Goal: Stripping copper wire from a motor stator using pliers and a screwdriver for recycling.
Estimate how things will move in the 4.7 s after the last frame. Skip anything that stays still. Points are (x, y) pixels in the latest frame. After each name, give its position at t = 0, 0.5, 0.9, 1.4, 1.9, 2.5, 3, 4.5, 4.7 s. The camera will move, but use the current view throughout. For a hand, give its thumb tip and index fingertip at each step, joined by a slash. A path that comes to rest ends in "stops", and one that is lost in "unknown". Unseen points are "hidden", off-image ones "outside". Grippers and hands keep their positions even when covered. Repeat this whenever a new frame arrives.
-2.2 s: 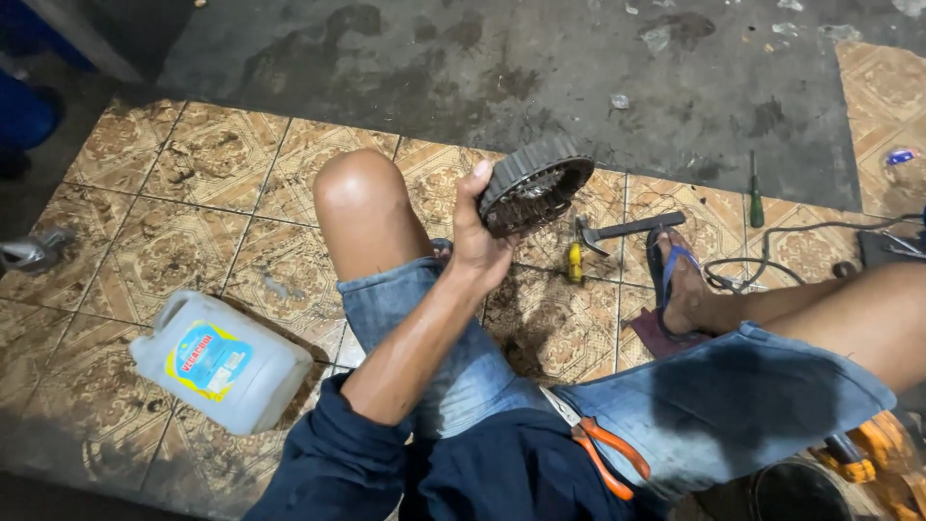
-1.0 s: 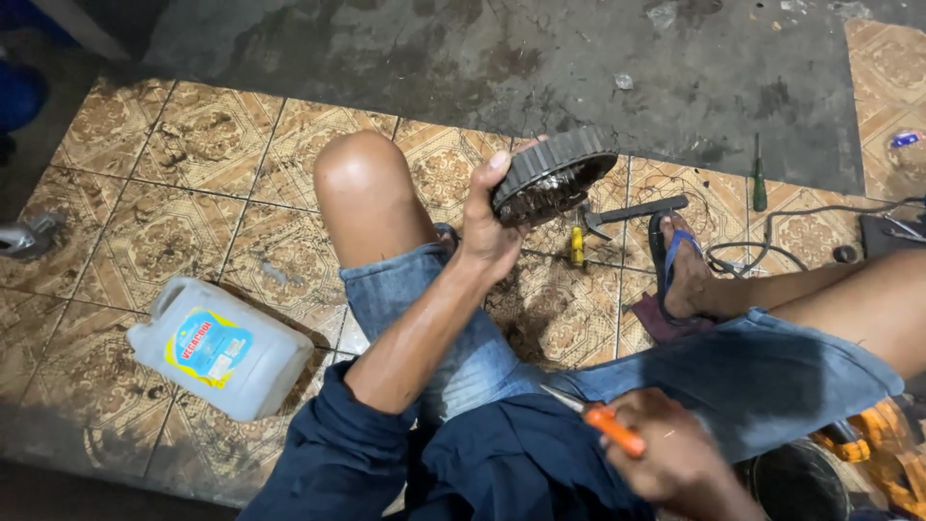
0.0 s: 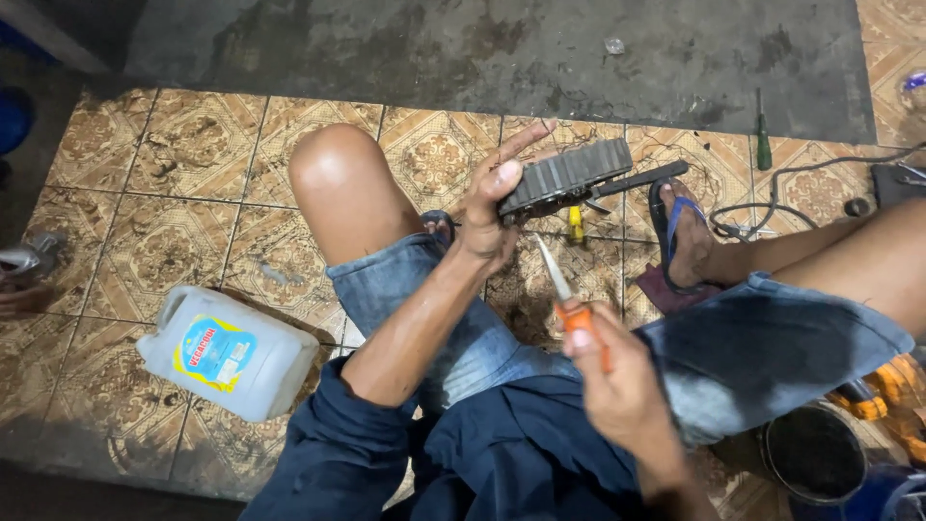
round ribbed motor stator: (564, 179) (584, 190) (578, 185) (552, 169) (573, 184) (569, 181) (559, 186) (570, 194) (560, 207)
orange-handled long-nose pliers: (570, 305) (560, 291) (608, 275) (604, 321) (608, 280) (593, 273) (603, 288) (604, 278) (597, 298)
left hand: (515, 180)/(544, 126) (534, 185)/(564, 131) (522, 178)/(568, 138) (482, 153)/(535, 133) (518, 163)/(564, 136) (510, 163)/(561, 136) (493, 168)/(562, 125) (488, 193)/(582, 123) (474, 201)/(576, 129)
right hand: (577, 341)/(555, 321) (575, 316)/(546, 311) (643, 288)/(618, 328) (631, 338)/(589, 329) (603, 304)/(594, 301) (604, 299)/(590, 320) (643, 293)/(651, 336) (640, 289)/(641, 341) (638, 303)/(624, 333)

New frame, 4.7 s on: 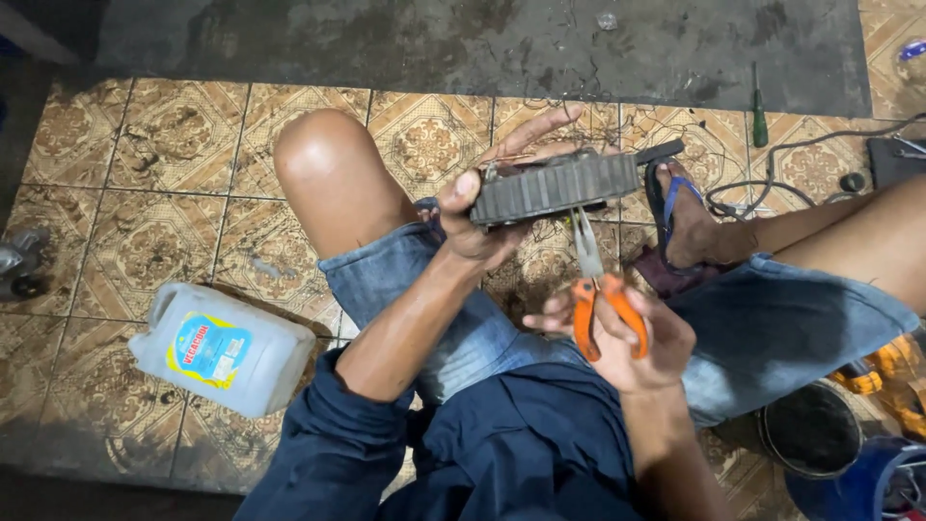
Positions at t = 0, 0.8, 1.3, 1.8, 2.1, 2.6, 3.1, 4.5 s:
round ribbed motor stator: (554, 188) (545, 160) (551, 162) (536, 154) (538, 159) (545, 138) (556, 160) (559, 152)
orange-handled long-nose pliers: (595, 282) (572, 272) (549, 249) (553, 243) (554, 239) (546, 225) (560, 224) (558, 238)
left hand: (464, 185)/(570, 105) (472, 180)/(541, 79) (483, 186)/(540, 82) (458, 168)/(532, 75) (464, 175)/(533, 78) (489, 149)/(521, 89) (490, 156)/(544, 86) (525, 183)/(539, 102)
right hand: (637, 286)/(623, 317) (615, 288)/(558, 273) (551, 278)/(549, 307) (577, 264)/(536, 237) (593, 250)/(563, 239) (535, 252)/(530, 241) (590, 227)/(606, 275) (566, 245)/(554, 292)

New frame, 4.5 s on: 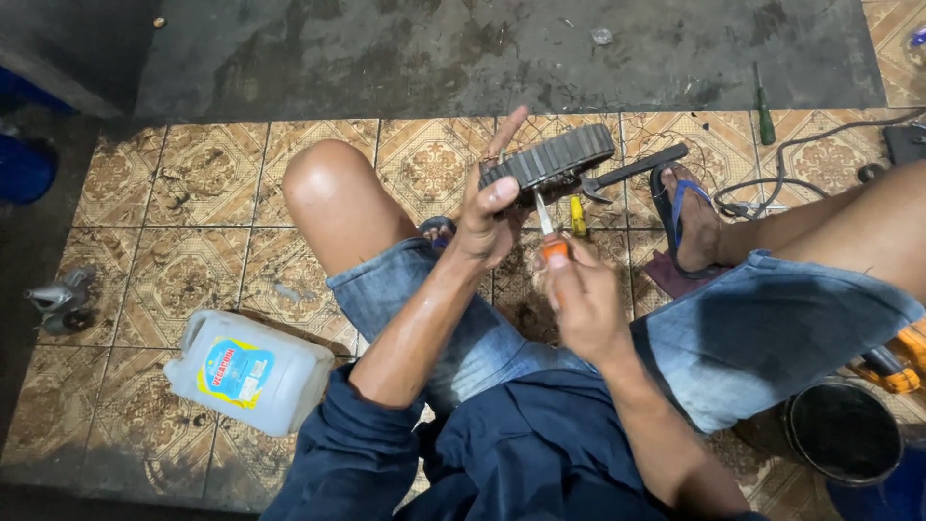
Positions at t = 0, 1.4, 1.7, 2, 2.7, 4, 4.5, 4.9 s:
round ribbed motor stator: (547, 164) (544, 143) (530, 147) (533, 154) (553, 174) (529, 160) (534, 159) (532, 148)
orange-handled long-nose pliers: (553, 246) (566, 220) (563, 241) (566, 242) (551, 243) (551, 243) (552, 221) (552, 230)
left hand: (514, 196)/(525, 118) (511, 169)/(505, 90) (486, 174)/(500, 90) (485, 181)/(508, 87) (513, 206)/(525, 94) (497, 206)/(488, 79) (518, 196)/(492, 84) (515, 181)/(484, 79)
right hand: (561, 252)/(554, 299) (602, 233)/(583, 254) (605, 253)/(544, 246) (590, 261)/(550, 255) (549, 269)/(540, 268) (571, 260)/(541, 270) (540, 250)/(551, 248) (549, 256)/(549, 252)

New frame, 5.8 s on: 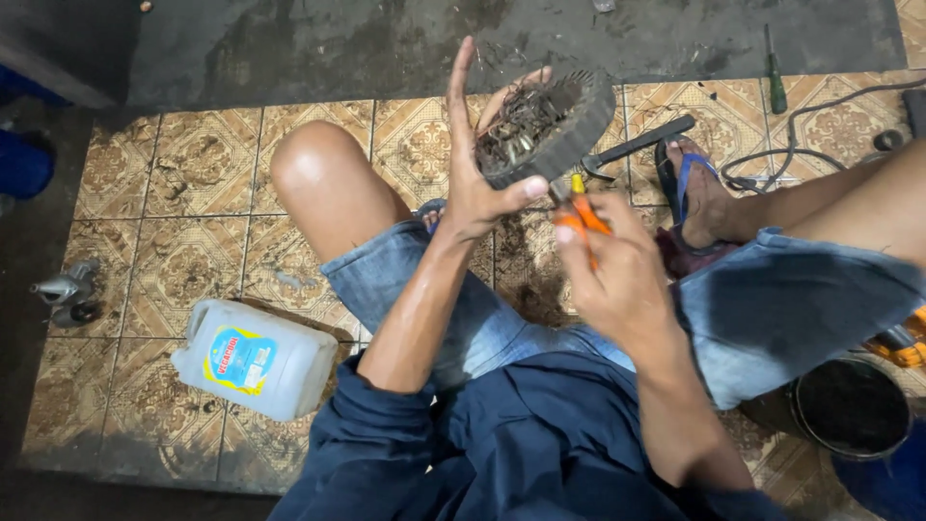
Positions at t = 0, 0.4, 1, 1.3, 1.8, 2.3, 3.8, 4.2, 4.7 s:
round ribbed motor stator: (544, 130) (526, 118) (478, 97) (496, 95) (498, 107) (517, 128) (496, 109) (500, 112) (487, 108)
orange-handled long-nose pliers: (574, 214) (547, 197) (566, 193) (559, 183) (558, 199) (538, 191) (531, 223) (541, 222) (562, 218)
left hand: (549, 180)/(463, 48) (516, 162)/(455, 43) (469, 134)/(424, 45) (490, 140)/(438, 51) (474, 149)/(443, 51) (485, 176)/(467, 48) (460, 147)/(443, 59) (460, 154)/(452, 59) (440, 138)/(450, 63)
right hand: (565, 238)/(563, 248) (548, 220)/(541, 214) (564, 221)/(564, 221) (556, 206)/(562, 223) (584, 206)/(541, 200) (568, 181)/(589, 225) (535, 245)/(513, 240) (575, 232)/(522, 223) (597, 228)/(548, 230)

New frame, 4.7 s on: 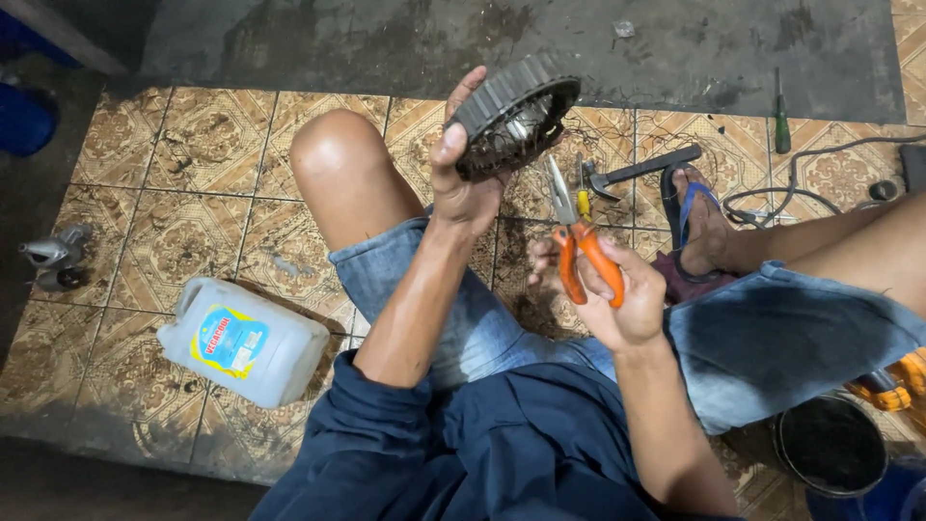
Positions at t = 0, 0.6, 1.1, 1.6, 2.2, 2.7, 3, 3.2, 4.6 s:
round ribbed motor stator: (514, 117) (531, 127) (560, 143) (536, 136) (540, 138) (531, 124) (514, 115) (508, 116) (539, 138)
orange-handled long-nose pliers: (574, 232) (578, 225) (561, 230) (579, 249) (570, 242) (567, 266) (587, 292) (593, 283) (604, 299)
left hand: (466, 140)/(481, 69) (487, 148)/(497, 73) (525, 161)/(519, 78) (486, 160)/(504, 75) (490, 162)/(506, 74) (491, 141)/(501, 77) (468, 134)/(483, 71) (463, 140)/(475, 70) (486, 165)/(493, 84)
right hand: (608, 245)/(559, 242) (605, 238)/(593, 269) (577, 242)/(538, 238) (620, 261)/(561, 253) (603, 253)/(560, 251) (564, 294)/(570, 340) (594, 324)/(592, 366) (626, 309)/(624, 355) (597, 336)/(587, 362)

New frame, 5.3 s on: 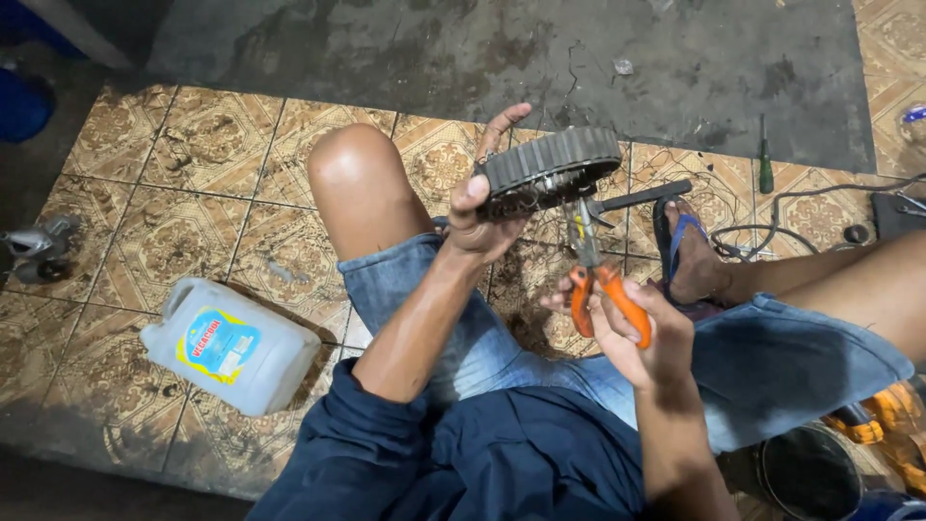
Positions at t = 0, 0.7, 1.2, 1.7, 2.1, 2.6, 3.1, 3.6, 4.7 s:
round ribbed motor stator: (548, 171) (585, 183) (587, 183) (572, 171) (590, 182) (551, 163) (570, 179) (558, 166) (549, 158)
orange-handled long-nose pliers: (595, 272) (594, 260) (584, 260) (593, 248) (572, 248) (595, 284) (581, 244) (573, 273) (567, 277)
left hand: (484, 190)/(521, 103) (554, 215)/(550, 109) (573, 209)/(544, 117) (520, 196)/(534, 117) (572, 198)/(553, 136) (492, 169)/(527, 110) (513, 185)/(543, 119) (494, 175)/(523, 106) (491, 164)/(513, 109)
right hand: (636, 281)/(641, 341) (586, 275)/(572, 288) (574, 277)/(564, 291) (624, 259)/(630, 311) (555, 266)/(551, 280) (619, 310)/(618, 352) (607, 255)/(606, 303) (595, 296)/(557, 277) (569, 302)/(552, 280)

